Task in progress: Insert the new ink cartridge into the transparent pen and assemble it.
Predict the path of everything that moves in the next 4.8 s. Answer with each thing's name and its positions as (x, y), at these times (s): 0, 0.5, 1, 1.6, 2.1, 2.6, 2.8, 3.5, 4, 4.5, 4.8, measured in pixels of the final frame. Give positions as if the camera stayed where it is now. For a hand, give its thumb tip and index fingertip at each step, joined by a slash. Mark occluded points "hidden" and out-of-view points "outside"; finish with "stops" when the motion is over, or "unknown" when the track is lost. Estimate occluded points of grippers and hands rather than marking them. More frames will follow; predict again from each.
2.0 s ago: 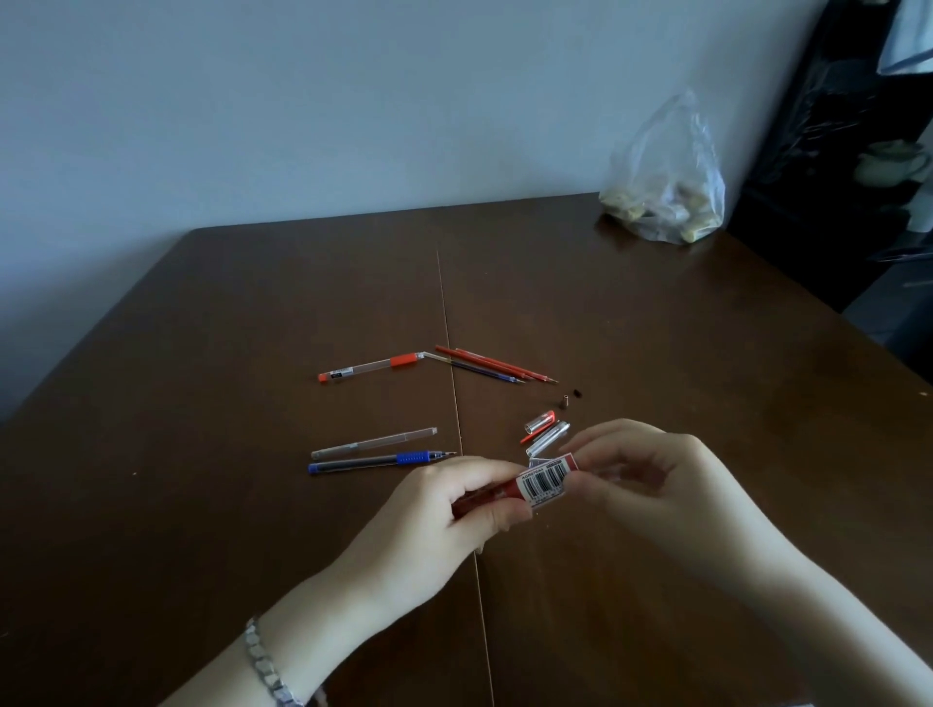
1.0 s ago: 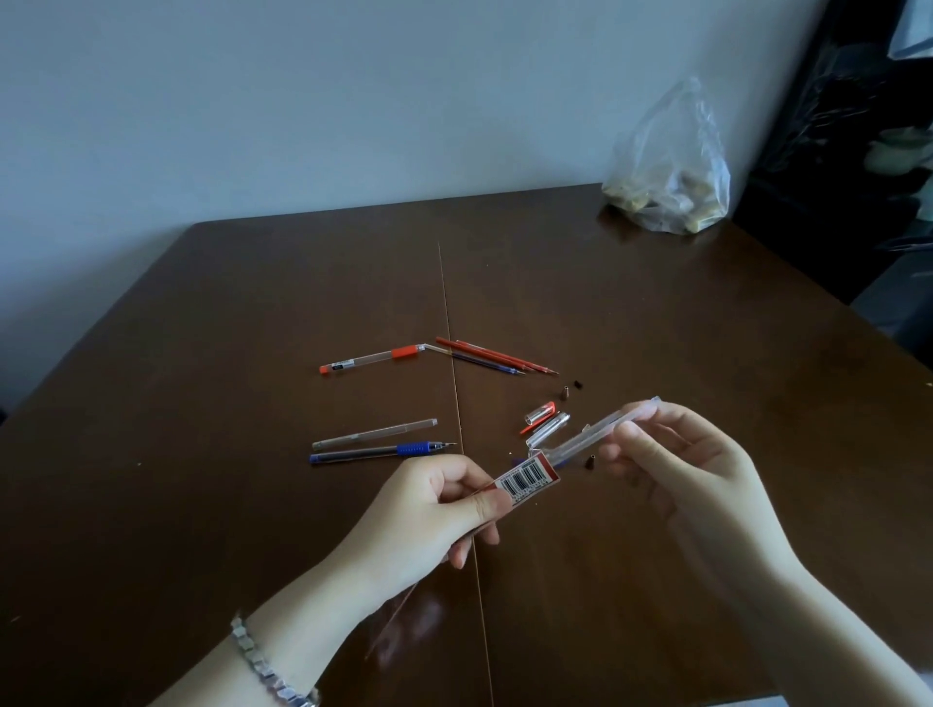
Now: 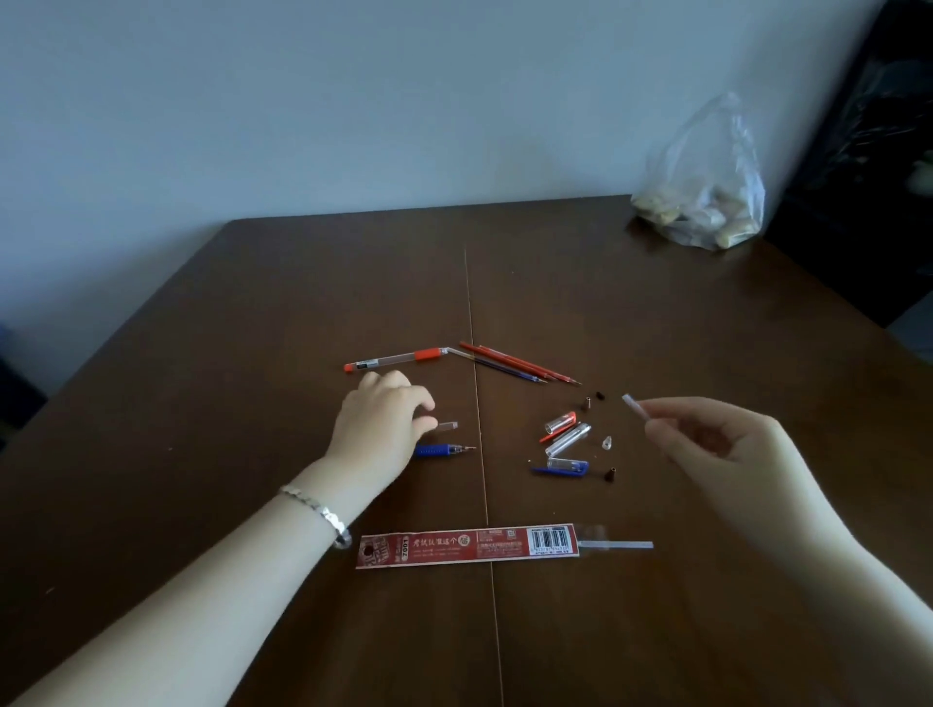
red refill package with barcode: (469, 545) (469, 545) (469, 545) (469, 545) (469, 545) (469, 545) (469, 545) (469, 545) (527, 539) (514, 541) (491, 533)
transparent pen: (434, 427) (492, 422) (477, 458) (484, 482) (508, 487) (409, 501) (518, 488) (377, 401) (406, 409) stops
black ink cartridge: (641, 413) (573, 411) (578, 456) (602, 461) (563, 469) hidden hidden hidden hidden hidden hidden
yellowish ink cartridge: (601, 545) (601, 545) (601, 545) (601, 545) (601, 545) (601, 545) (601, 545) (601, 545) (607, 544) (684, 431) (615, 371)
left hand: (437, 407)/(435, 394) (498, 436)/(503, 418) (509, 468)/(519, 452) (529, 482)/(534, 465) (562, 479)/(566, 457) (580, 478)/(581, 465) (569, 485)/(578, 505) (440, 394)/(457, 384) (552, 530)/(561, 476) (528, 529)/(541, 489) (444, 381)/(450, 352)
right hand: (645, 422)/(631, 406) (582, 423)/(565, 407) (581, 464)/(558, 450) (613, 451)/(622, 436) (579, 471)/(576, 469) (570, 466)/(566, 482) (576, 484)/(561, 498) (640, 444)/(629, 421) (606, 539)/(602, 537) (743, 383)/(723, 398) (625, 376)/(601, 363)

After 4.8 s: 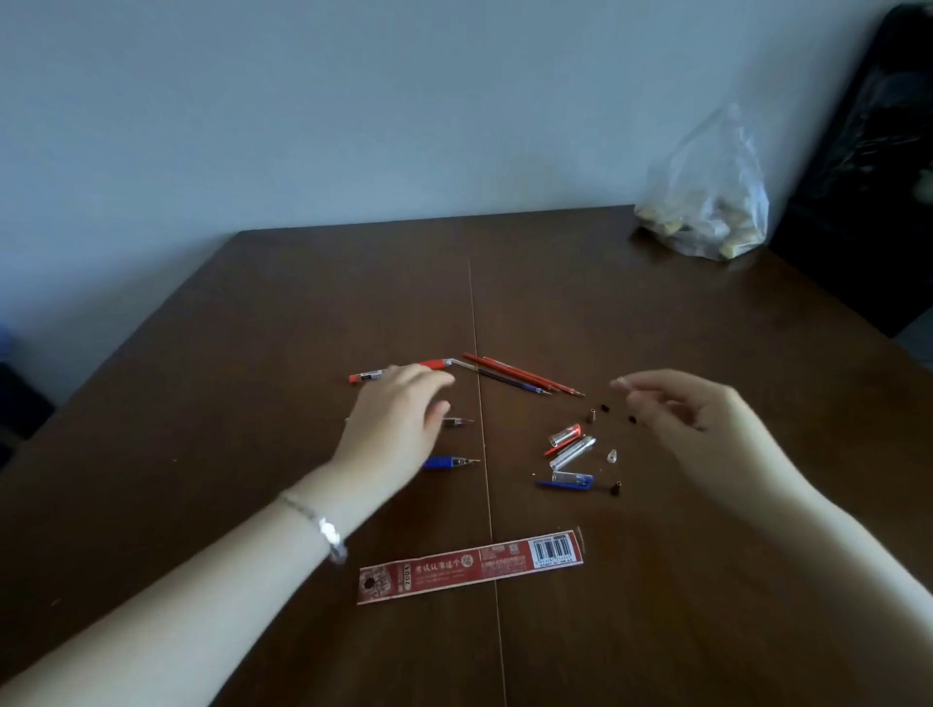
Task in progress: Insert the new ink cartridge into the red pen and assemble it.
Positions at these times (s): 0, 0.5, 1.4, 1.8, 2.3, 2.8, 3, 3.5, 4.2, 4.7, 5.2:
pen with red grip: (397, 369) (406, 366) (493, 440) (521, 472) (505, 493) (518, 506) (502, 500) (465, 486) (509, 483) (515, 497) (528, 505)
yellowish ink cartridge: (620, 386) (597, 404) (593, 421) (642, 444) (644, 447) (587, 474) hidden hidden hidden hidden hidden
metal pen tip cone: (590, 415) (590, 415) (590, 415) (590, 415) (590, 415) (590, 415) (590, 415) (585, 418) (599, 417) (598, 447) (598, 478)
left hand: (448, 394)/(454, 365) (393, 365)/(401, 362) (524, 451)/(528, 416) (524, 484)/(537, 448) (532, 491)/(542, 452) (537, 501)/(552, 470) (524, 493)/(537, 468) (486, 474)/(494, 446) (537, 480)/(550, 457) (560, 503)/(558, 458) (558, 513)/(568, 470)
right hand: (630, 390)/(605, 377) (609, 416)/(587, 401) (617, 429)/(582, 414) (598, 467)/(569, 447) (659, 428)/(627, 425) (591, 470)/(568, 479) (554, 481)/(550, 467) (583, 414)/(577, 411) (600, 419)/(597, 393) (589, 458)/(572, 428) (601, 466)/(582, 437)

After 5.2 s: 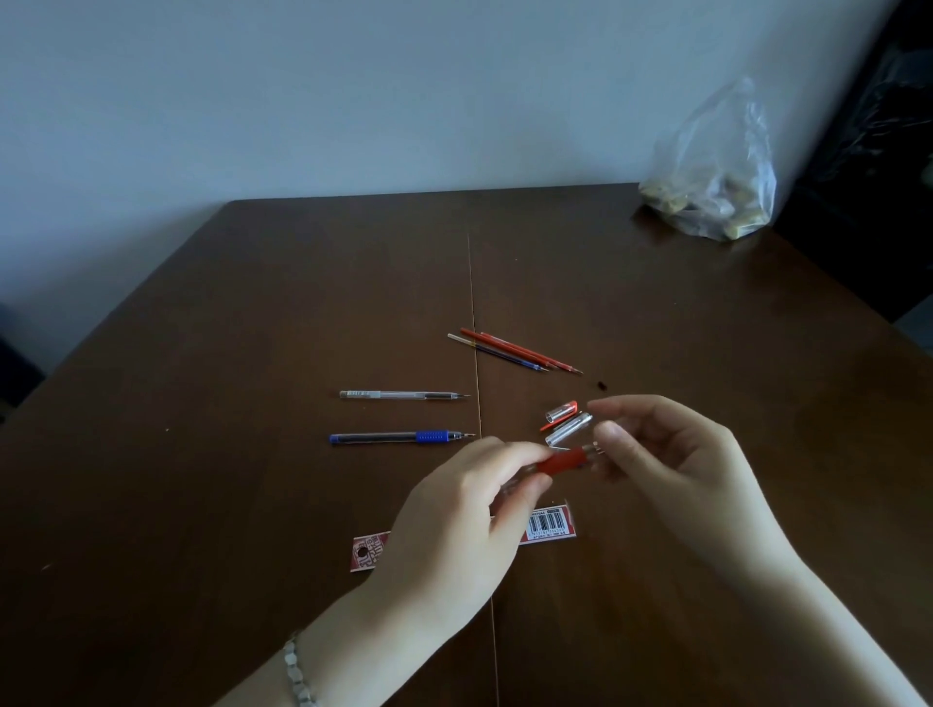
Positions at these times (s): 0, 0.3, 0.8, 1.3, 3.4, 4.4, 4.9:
pen with red grip: (525, 474) (522, 472) (541, 450) (536, 460) (435, 439) (502, 440) (401, 369)
clear pen cap with red clip: (561, 414) (561, 414) hidden hidden (558, 391) (567, 440) (441, 366)
metal pen tip cone: (596, 449) (586, 430) (592, 401) (596, 411) (504, 408) (551, 439) hidden
left hand: (554, 484)/(565, 442) (559, 469)/(564, 436) (551, 452)/(566, 439) (559, 459)/(570, 441) (465, 434)/(472, 406) (503, 452)/(514, 433) (403, 362)/(410, 347)
right hand: (600, 437)/(581, 408) (592, 426)/(573, 399) (604, 414)/(565, 404) (610, 422)/(552, 406) (556, 385)/(537, 375) (561, 438)/(538, 421) (660, 449)/(647, 439)

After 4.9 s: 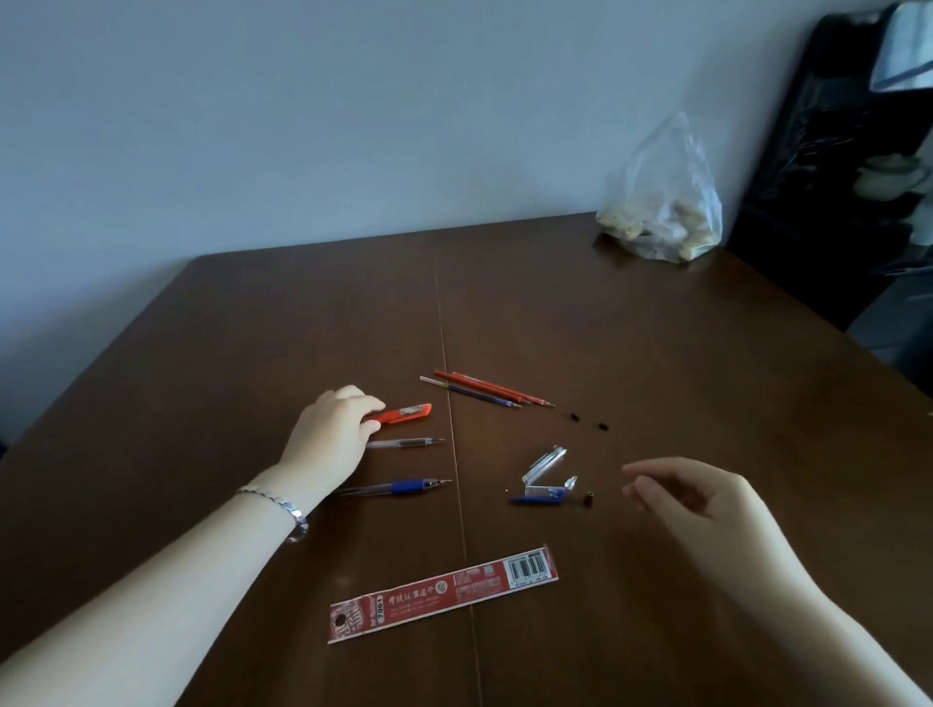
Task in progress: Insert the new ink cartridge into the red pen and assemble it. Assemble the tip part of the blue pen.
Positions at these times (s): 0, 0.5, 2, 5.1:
pen with red grip: (372, 420) (337, 438) stops
pen with blue grip: (382, 490) (392, 491) (477, 548) (416, 512)
clear pen cap with blue clip: (541, 496) (541, 496) hidden (482, 497)
dark pen tip cone: (588, 501) (574, 500) (537, 499) hidden
left hand: (375, 411)/(381, 394) (395, 490)/(399, 460) (518, 522)/(529, 502) (436, 504)/(435, 494)
right hand: (631, 482)/(617, 474) (565, 497)/(560, 475) (550, 506)/(514, 495) (531, 479)/(523, 525)

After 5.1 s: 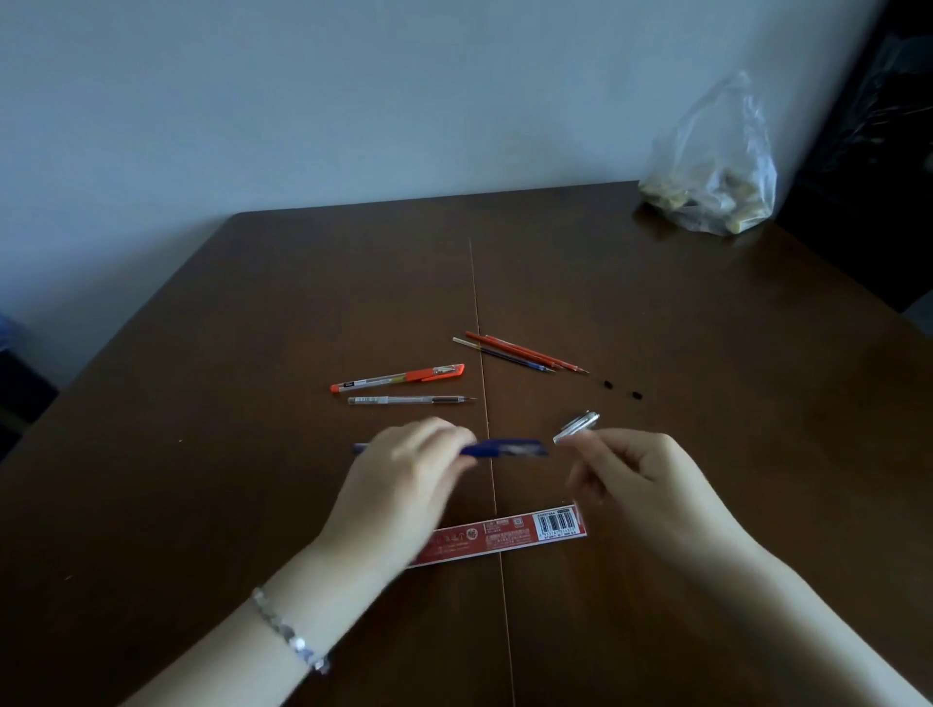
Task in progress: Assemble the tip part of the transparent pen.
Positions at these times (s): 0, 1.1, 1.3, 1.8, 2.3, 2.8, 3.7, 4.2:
transparent pen: (410, 399) (446, 391) (470, 357) (501, 429) (503, 440) (519, 451) (531, 457) (526, 458)
pen with blue grip: (464, 449) (377, 406) stops
clear pen cap with blue clip: (519, 449) (426, 411) stops
clear pen tip cone: hidden hidden hidden (580, 401) (591, 406) (579, 438) hidden hidden
left hand: (473, 453)/(471, 445) (438, 377)/(437, 377) (471, 364)/(471, 355) (525, 441)/(531, 418) (530, 454)/(540, 428) (539, 467)/(544, 443) (551, 474)/(555, 450) (552, 472)/(552, 452)
right hand: (568, 435)/(557, 479) (602, 461)/(603, 453) (598, 432)/(599, 427) (579, 402)/(575, 386) (589, 410)/(586, 392) (559, 446)/(556, 448) (572, 436)/(572, 462) (562, 448)/(562, 457)

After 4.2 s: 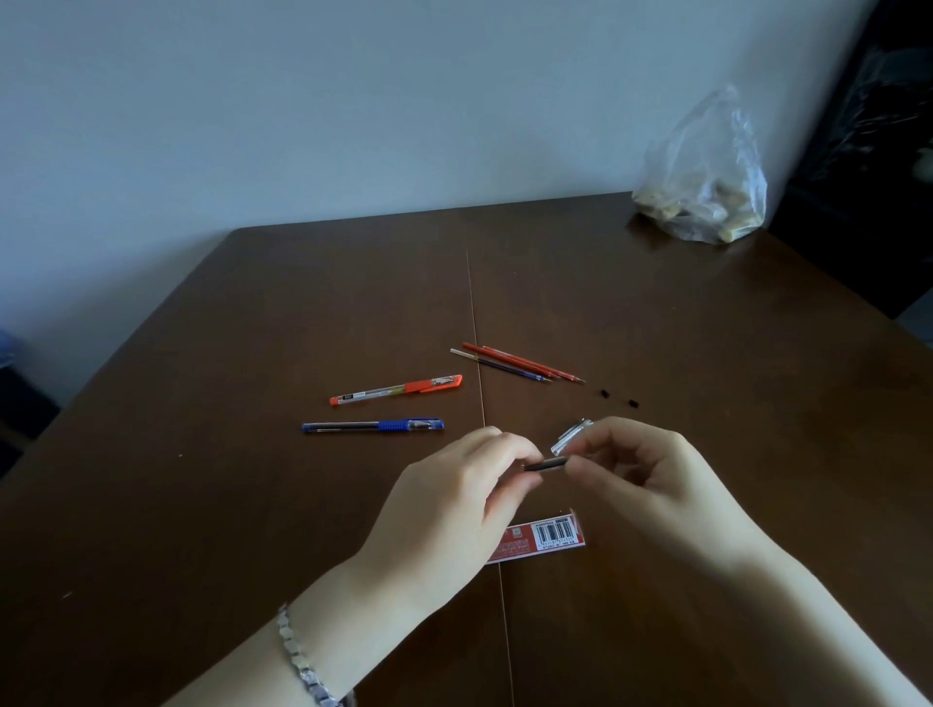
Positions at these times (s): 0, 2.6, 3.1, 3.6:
transparent pen: (522, 468) (484, 479) (395, 384) (390, 407)
transparent pen cap: (570, 436) (534, 469) (434, 376) (429, 404)
right hand: (558, 457)/(558, 466) (548, 445)/(527, 467) (559, 423)/(550, 401) (546, 463)/(528, 448)

